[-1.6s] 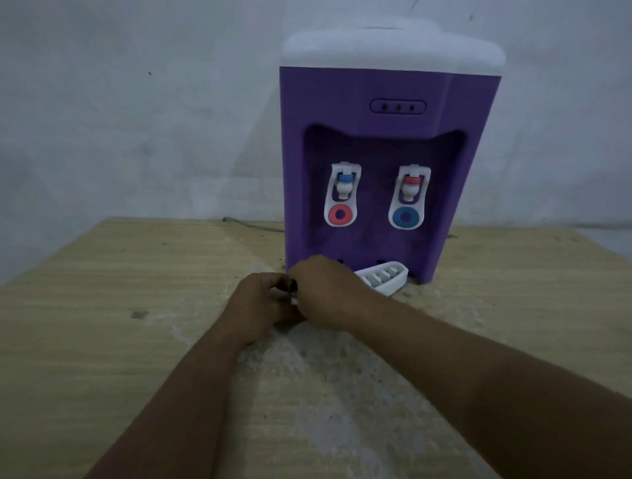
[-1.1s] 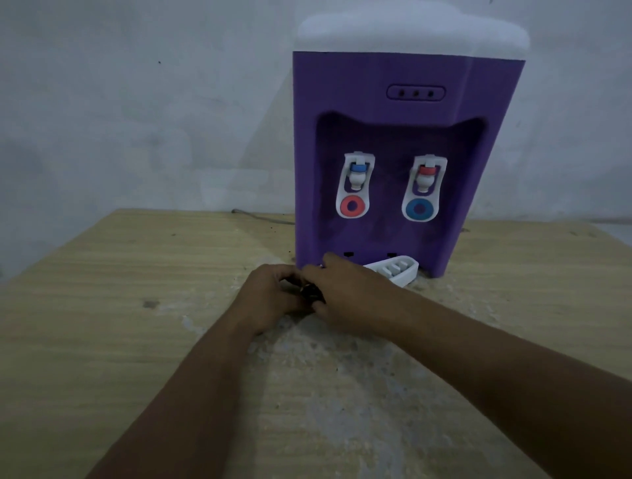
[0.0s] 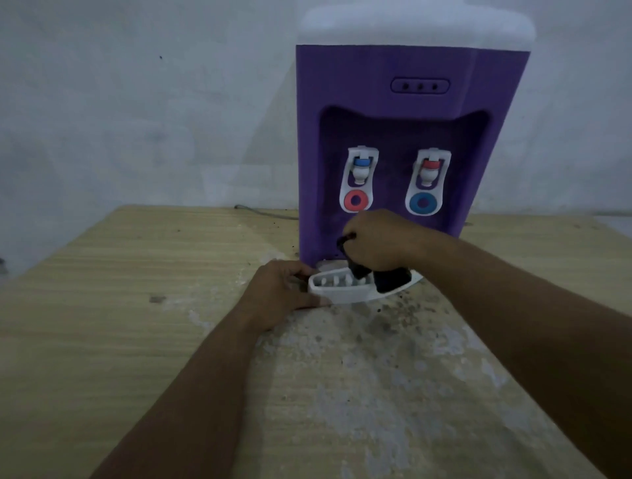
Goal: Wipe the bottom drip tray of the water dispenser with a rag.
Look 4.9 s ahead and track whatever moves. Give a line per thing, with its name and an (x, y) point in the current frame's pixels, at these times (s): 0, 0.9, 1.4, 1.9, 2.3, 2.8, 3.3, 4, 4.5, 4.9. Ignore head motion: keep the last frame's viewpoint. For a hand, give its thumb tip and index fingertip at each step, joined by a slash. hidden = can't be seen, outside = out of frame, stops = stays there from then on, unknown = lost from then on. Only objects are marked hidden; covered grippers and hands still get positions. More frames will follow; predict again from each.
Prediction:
white slotted drip tray: (363, 285) (341, 293) (353, 296) (392, 266) (388, 269) (388, 270) (402, 268) (363, 281) (345, 290) (346, 294)
black rag: (378, 274) (359, 289) (326, 282) (331, 281) (324, 271) (390, 278) (313, 274) (352, 239) (340, 270) (353, 274)
left hand: (326, 302)/(324, 281) (329, 300)/(324, 279) (324, 299)/(322, 278) (325, 293)/(321, 279) (328, 291)/(324, 276) (318, 294)/(321, 281) (335, 299)/(325, 283) (334, 293)/(327, 277) stops
right hand: (348, 244)/(359, 256) (333, 262)/(333, 272) (338, 270)/(327, 272) (305, 274)/(328, 270) (321, 281)/(323, 272) (320, 260)/(318, 250) (324, 279)/(321, 268) (348, 238)/(355, 236) (344, 270)/(349, 276) (329, 267)/(335, 266)

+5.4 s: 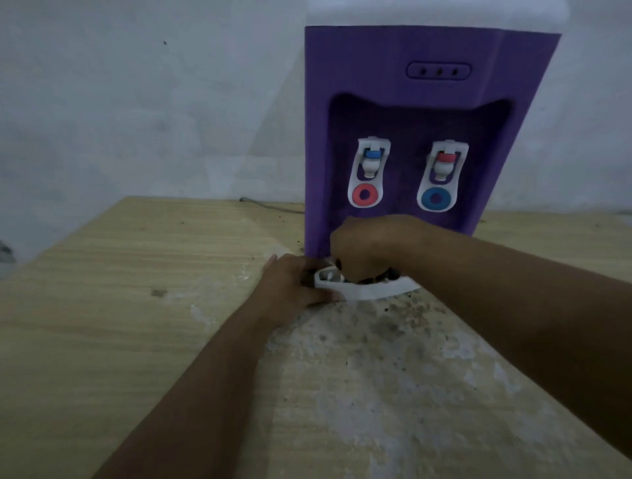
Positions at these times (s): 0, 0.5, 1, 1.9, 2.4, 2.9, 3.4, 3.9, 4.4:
white slotted drip tray: (371, 286) (351, 291) (341, 284) (343, 287) (420, 265) (360, 290) (357, 287) (366, 293) (369, 280)
black rag: (380, 277) (359, 283) (341, 266) (344, 266) (336, 273) (359, 260) (352, 270) (339, 275) (382, 254)
left hand: (345, 291)/(340, 276) (344, 295)/(337, 277) (348, 293)/(337, 277) (344, 283)/(339, 263) (349, 289)/(342, 269) (347, 289)/(341, 262) (346, 288)/(341, 264) (342, 288)/(336, 279) (344, 288)/(344, 271)
right hand: (349, 268)/(360, 269) (335, 272)/(351, 268) (347, 273)/(352, 273) (345, 274)/(354, 277) (349, 271)/(341, 247) (354, 263)/(353, 254) (365, 264)/(352, 261) (343, 270)/(346, 274) (399, 250)/(387, 254)

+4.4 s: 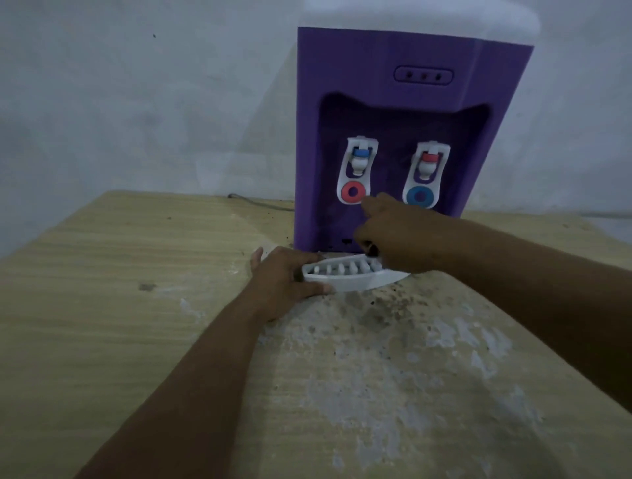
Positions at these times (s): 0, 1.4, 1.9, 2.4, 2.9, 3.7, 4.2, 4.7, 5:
white slotted drip tray: (357, 274) (356, 283) (332, 272) (361, 276) (351, 280) (352, 282) (346, 276) (351, 291) (346, 277)
black rag: (370, 249) (379, 281) (333, 253) (370, 260) (356, 269) (378, 285) (350, 273) (370, 297) (378, 303)
left hand: (334, 281)/(334, 265) (343, 281)/(335, 260) (333, 279)/(327, 263) (339, 282)/(332, 264) (342, 286)/(336, 262) (353, 281)/(343, 264) (354, 280)/(344, 261) stops
right hand: (386, 245)/(376, 248) (357, 263)/(353, 272) (343, 259)/(341, 253) (380, 254)/(374, 257) (368, 267)/(368, 268) (358, 255)/(367, 255) (358, 271)/(355, 259) (348, 257)/(351, 260) (353, 259)/(362, 249)

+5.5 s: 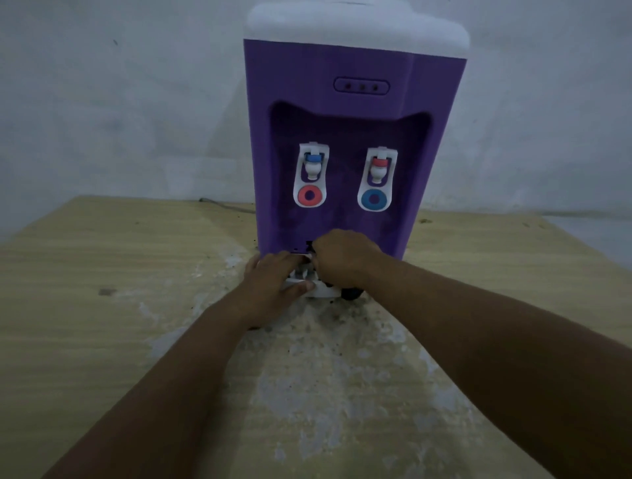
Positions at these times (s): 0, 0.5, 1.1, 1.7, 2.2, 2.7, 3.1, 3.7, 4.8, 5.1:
white slotted drip tray: (319, 283) (313, 283) (318, 281) (319, 282) (317, 281) (318, 282) (331, 278) stops
black rag: (349, 291) (357, 299) (328, 265) (331, 269) (351, 301) (340, 293) (384, 294) (373, 299) (353, 238) (389, 299)
right hand: (318, 261)/(324, 263) (326, 264)/(329, 266) (323, 270)/(333, 269) (328, 272)/(324, 267) (329, 261)/(330, 260) (330, 251)/(328, 256) (358, 261)/(369, 271) (345, 266)/(350, 269) (363, 240)/(362, 241) (349, 266)/(361, 273)

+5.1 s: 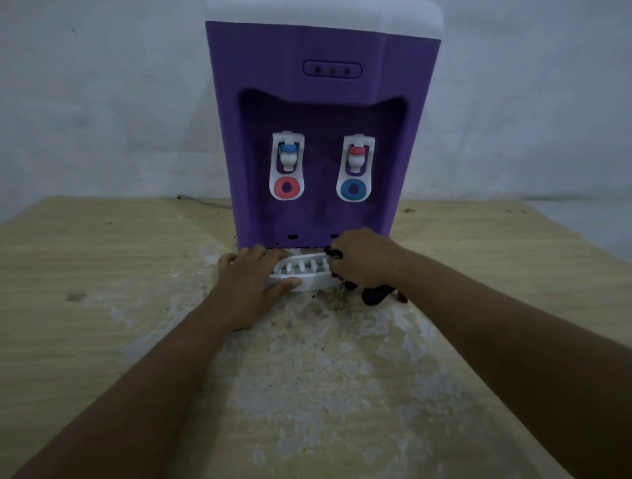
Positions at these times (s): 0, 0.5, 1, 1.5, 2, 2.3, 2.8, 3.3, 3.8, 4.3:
white slotted drip tray: (312, 272) (317, 274) (304, 278) (287, 285) (288, 283) (294, 278) (301, 270) (326, 265) (298, 277) (305, 276)
black rag: (373, 291) (318, 250) (327, 263) (322, 264) (311, 259) (340, 233) (324, 245) (280, 256) (372, 263) (364, 279)
left hand: (297, 276)/(290, 253) (299, 279)/(293, 254) (300, 277)/(294, 252) (293, 280)/(293, 251) (295, 281)/(293, 251) (293, 279)/(289, 249) (265, 272)/(267, 265) (268, 277)/(271, 254) (269, 270)/(275, 254) (271, 269)/(278, 255)
right hand: (332, 260)/(344, 266) (321, 258)/(324, 249) (327, 269)/(331, 252) (326, 269)/(321, 255) (315, 257)/(310, 249) (349, 237)/(346, 235) (330, 249)/(322, 243) (281, 259)/(271, 251) (373, 245)/(380, 250) (381, 255)/(380, 260)

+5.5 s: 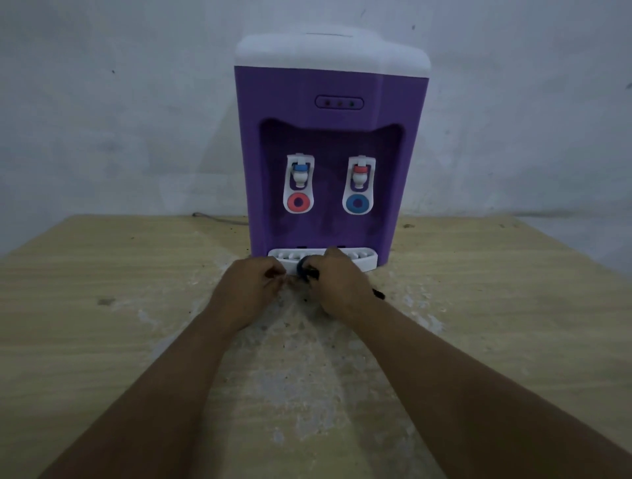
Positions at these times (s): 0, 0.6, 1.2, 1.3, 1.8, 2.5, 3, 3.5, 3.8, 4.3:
white slotted drip tray: (322, 259) (347, 267) stops
black rag: (308, 269) (378, 278) (329, 223) (333, 200) (301, 115) (315, 147) (278, 183) (259, 244) (269, 171) (280, 216)
left hand: (281, 276)/(286, 274) (279, 257)/(260, 275) (326, 174)/(341, 186) (323, 150)/(341, 159) (283, 31)/(332, 17) (266, 6)/(258, 54) (193, 3)/(244, 87) (210, 172)/(243, 202) (172, 149)/(183, 127) (231, 133)/(236, 141)
right hand: (313, 271)/(300, 267) (375, 263)/(370, 264) (322, 199)/(325, 178) (327, 175)/(325, 156) (326, 74)/(326, 62) (365, 61)/(342, 69) (336, 87)/(319, 73) (297, 211)/(282, 204) (328, 174)/(347, 71) (324, 160)/(308, 145)

